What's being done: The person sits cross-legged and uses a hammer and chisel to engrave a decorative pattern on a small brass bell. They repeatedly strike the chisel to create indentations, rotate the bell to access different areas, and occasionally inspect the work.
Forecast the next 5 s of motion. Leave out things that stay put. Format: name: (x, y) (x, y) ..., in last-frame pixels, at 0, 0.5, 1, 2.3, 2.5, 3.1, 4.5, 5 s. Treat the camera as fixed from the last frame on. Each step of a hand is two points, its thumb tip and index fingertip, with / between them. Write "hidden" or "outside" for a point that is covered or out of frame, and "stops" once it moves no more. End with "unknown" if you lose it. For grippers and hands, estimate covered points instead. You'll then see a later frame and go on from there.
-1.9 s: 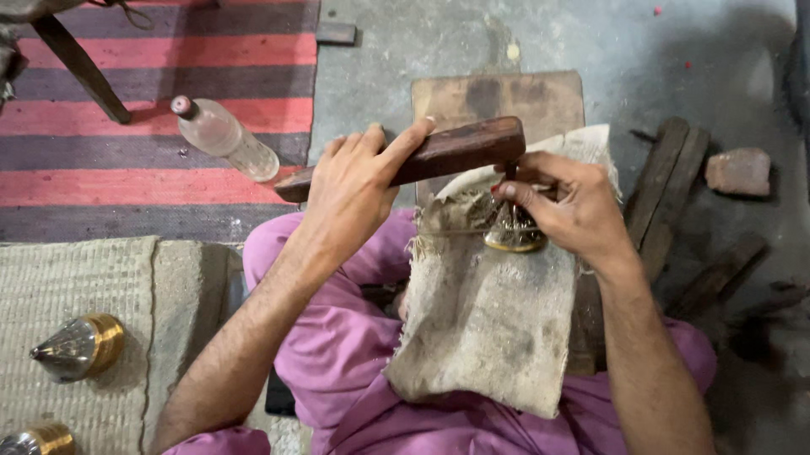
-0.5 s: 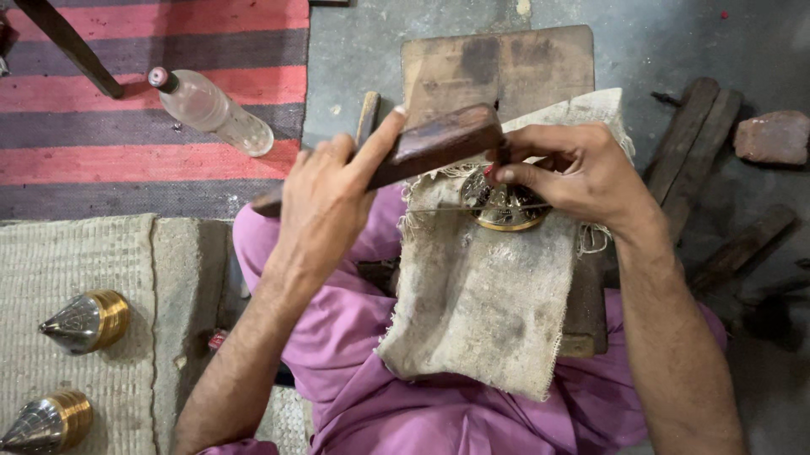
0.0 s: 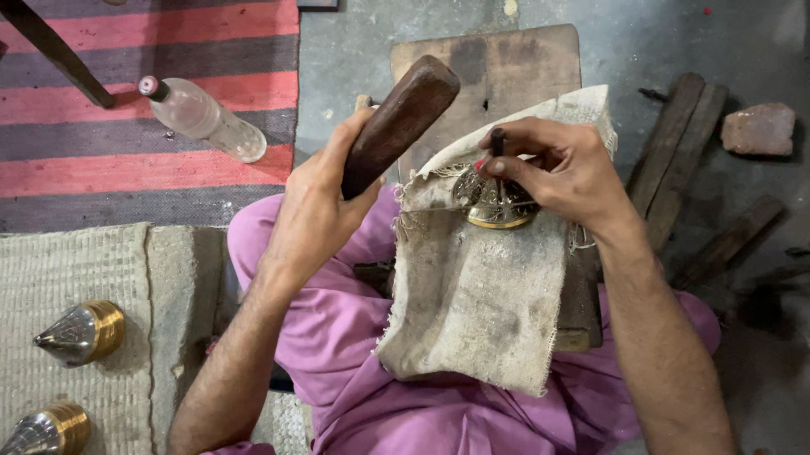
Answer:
dark wooden mallet: (377, 145) (397, 139) (386, 135) (382, 135) (382, 167) (340, 292) (382, 167) (381, 150)
small dark chisel: (497, 162) (502, 159) (502, 157) (506, 155) (544, 135) (563, 137) (501, 160) (507, 152)
left hand: (376, 179)/(365, 109) (378, 165)/(389, 88) (370, 151)/(403, 82) (365, 153)/(398, 91) (379, 211)/(381, 154) (531, 225)/(489, 141) (394, 210)/(374, 145) (370, 185)/(374, 113)
right hand: (499, 164)/(493, 144) (502, 164)/(496, 145) (502, 164)/(496, 146) (511, 161)/(506, 148) (545, 129)/(541, 118) (567, 137)/(563, 117) (496, 168)/(488, 144) (498, 158)/(492, 134)

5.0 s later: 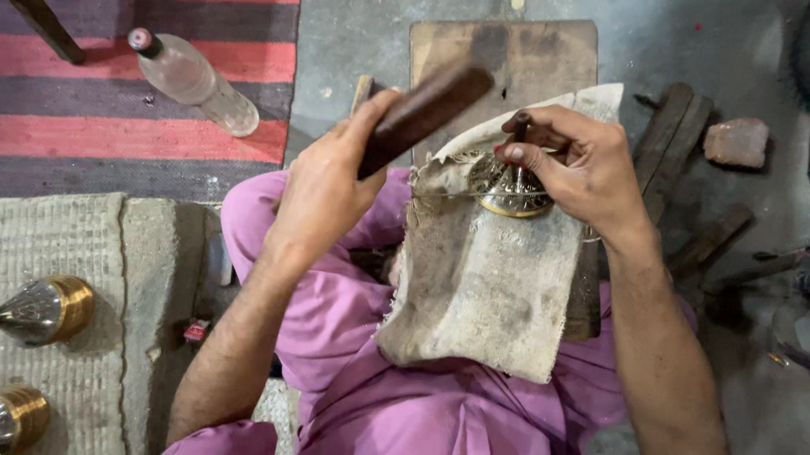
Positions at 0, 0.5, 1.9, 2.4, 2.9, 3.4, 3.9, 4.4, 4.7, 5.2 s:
dark wooden mallet: (399, 130) (412, 112) (415, 103) (405, 121) (389, 127) (420, 135) (404, 119) (433, 103) (419, 117) (446, 100)
small dark chisel: (519, 143) (513, 146) (508, 145) (508, 148) (519, 149) (500, 163) (503, 155) stops
left hand: (378, 167)/(390, 92) (399, 153)/(403, 65) (383, 147)/(410, 68) (383, 136)/(409, 66) (401, 179)/(377, 105) (391, 174)/(386, 101) (384, 168)/(377, 82) (388, 152)/(417, 72) (378, 142)/(424, 71) (394, 138)/(428, 60)
right hand: (510, 149)/(506, 124) (511, 151)/(510, 127) (508, 154)/(499, 128) (503, 156)/(497, 132) (515, 159)/(508, 134) (506, 172)/(494, 150) (502, 167)/(496, 142) stops

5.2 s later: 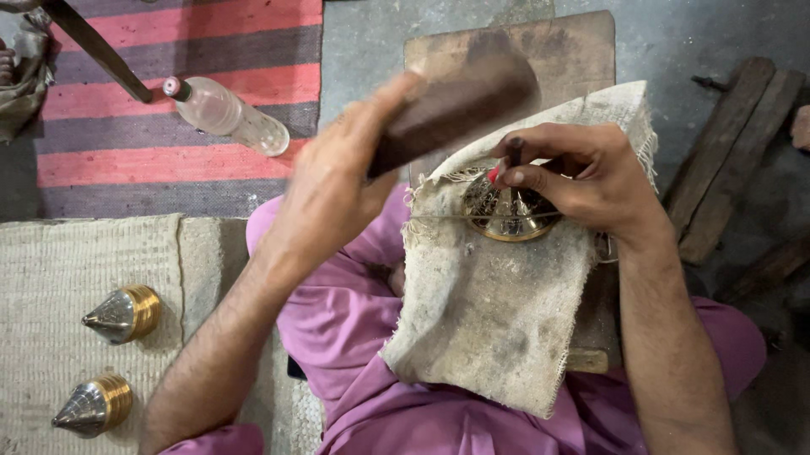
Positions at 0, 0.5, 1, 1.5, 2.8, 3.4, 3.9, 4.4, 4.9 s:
dark wooden mallet: (415, 129) (401, 141) (383, 153) (312, 321) (389, 277) (382, 204) (376, 176) (387, 168) (392, 149)
small dark chisel: (514, 168) (512, 171) (569, 132) (666, 168) (573, 179) (517, 160) (513, 159) (519, 158) (520, 154)
left hand: (394, 157)/(413, 81) (392, 154)/(409, 73) (372, 199)/(369, 131) (466, 234)/(435, 171) (417, 282)/(405, 223) (408, 239)/(383, 183) (366, 185)/(394, 120) (393, 178)/(397, 107) (397, 169)/(399, 89)
right hand: (515, 180)/(507, 154) (513, 179)/(504, 164) (572, 133)/(564, 127) (666, 151)/(674, 139) (565, 183)/(562, 165) (507, 173)/(503, 144) (509, 173)/(500, 147) (513, 158)/(510, 136) (516, 160)/(512, 135)

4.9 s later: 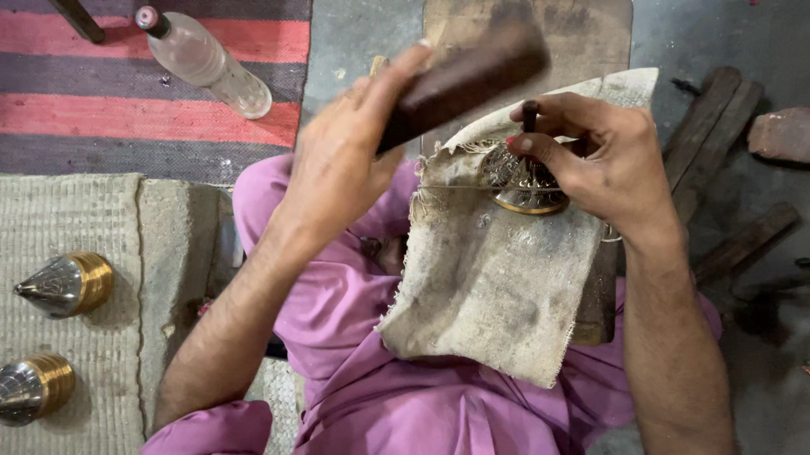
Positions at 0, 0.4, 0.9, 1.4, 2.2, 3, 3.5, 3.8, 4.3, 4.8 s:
dark wooden mallet: (420, 107) (419, 108) (424, 93) (412, 112) (426, 110) (449, 84) (468, 77) (451, 93) (503, 60) (477, 84)
left hand: (404, 138)/(422, 48) (405, 137)/(429, 53) (399, 126)/(435, 60) (392, 124)/(431, 58) (422, 161)/(398, 83) (410, 139)/(399, 40) (389, 131)/(437, 43) (387, 126)/(442, 37) (409, 118)/(451, 18) (398, 102)/(453, 35)
right hand: (525, 138)/(523, 112) (531, 138)/(523, 113) (529, 139)/(524, 115) (532, 140)/(528, 113) (533, 153)/(527, 125) (527, 148)/(524, 122) (529, 146)/(527, 118) (528, 146)/(524, 128) (530, 147)/(525, 124) (527, 149)/(524, 130)

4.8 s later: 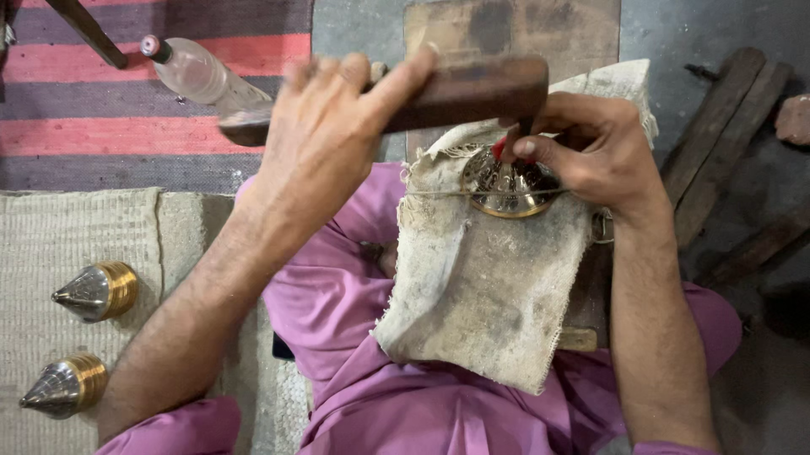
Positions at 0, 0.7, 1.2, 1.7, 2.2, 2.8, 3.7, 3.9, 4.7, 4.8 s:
dark wooden mallet: (395, 104) (367, 246) (360, 331) (352, 442) stops
small dark chisel: (523, 139) (688, 142) hidden hidden hidden hidden hidden hidden (635, 300) (599, 285)
engraved conical brass bell: (511, 185) (511, 185) (511, 185) (511, 185) (511, 185) (517, 175) (502, 184) (503, 209) (487, 261) (485, 256)
frayed beige cloth: (490, 249) (490, 249) (490, 249) (490, 249) (490, 249) (490, 249) (490, 249) (509, 231) (490, 203) (490, 203)
thin metal wire: (494, 192) (494, 192) (494, 192) (531, 181) (567, 149) (546, 163) (544, 193) (554, 219) (546, 286) (509, 295)
left hand: (382, 110)/(425, 42) (370, 289)/(370, 240) (418, 255)/(413, 213) (466, 201)/(462, 184) (514, 119)/(515, 102) (516, 169)/(523, 117) (521, 206)/(522, 145) (514, 225)/(515, 162) (459, 288)/(465, 226) (450, 286)/(445, 247)
right hand: (518, 150)/(514, 130) (705, 134)/(703, 128) (601, 168)/(614, 151) (609, 169)/(612, 165) (604, 162)/(626, 161) (599, 181)/(619, 170) (503, 341)/(566, 287) (518, 313)/(564, 253) (586, 291)/(616, 250) (564, 290)/(586, 252)

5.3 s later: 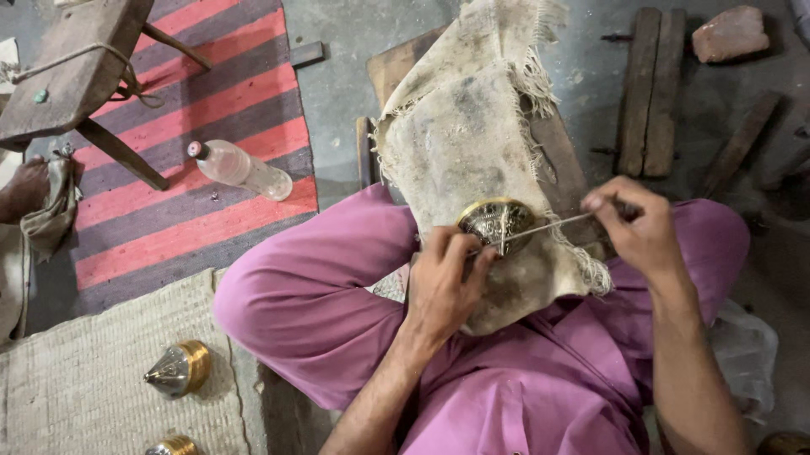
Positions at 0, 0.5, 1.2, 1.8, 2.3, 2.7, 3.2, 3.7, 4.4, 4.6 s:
dark wooden mallet: (407, 305) (407, 305) (407, 305) (407, 305) (407, 305) (407, 305) (403, 303) (311, 315) (232, 237) (213, 238)
small dark chisel: (623, 209) (614, 181) (568, 231) (618, 222) (604, 245) (543, 208) (494, 209) (479, 209) stops
engraved conical brass bell: (495, 226) (478, 243) (477, 248) (489, 241) (496, 250) stops
thin metal wire: (538, 229) (535, 216) (512, 226) (519, 221) (515, 227) (478, 240) (450, 237) stops
left hand: (492, 259)/(474, 244) (495, 270)/(483, 228) (496, 274)/(445, 230) (512, 271)/(467, 225) (448, 260)/(444, 232) (458, 265)/(458, 248) (473, 329)/(459, 295) (377, 338)/(369, 283) (375, 213)/(387, 168) (362, 207)/(385, 158)
right hand: (590, 198)/(587, 202) (580, 172)/(573, 173) (538, 233)/(546, 209) (579, 208)/(589, 199) (593, 255)/(596, 238) (537, 210)/(543, 189) (487, 213)/(490, 194) (474, 214)/(473, 200) (474, 214)/(475, 200) (480, 213)/(483, 202)

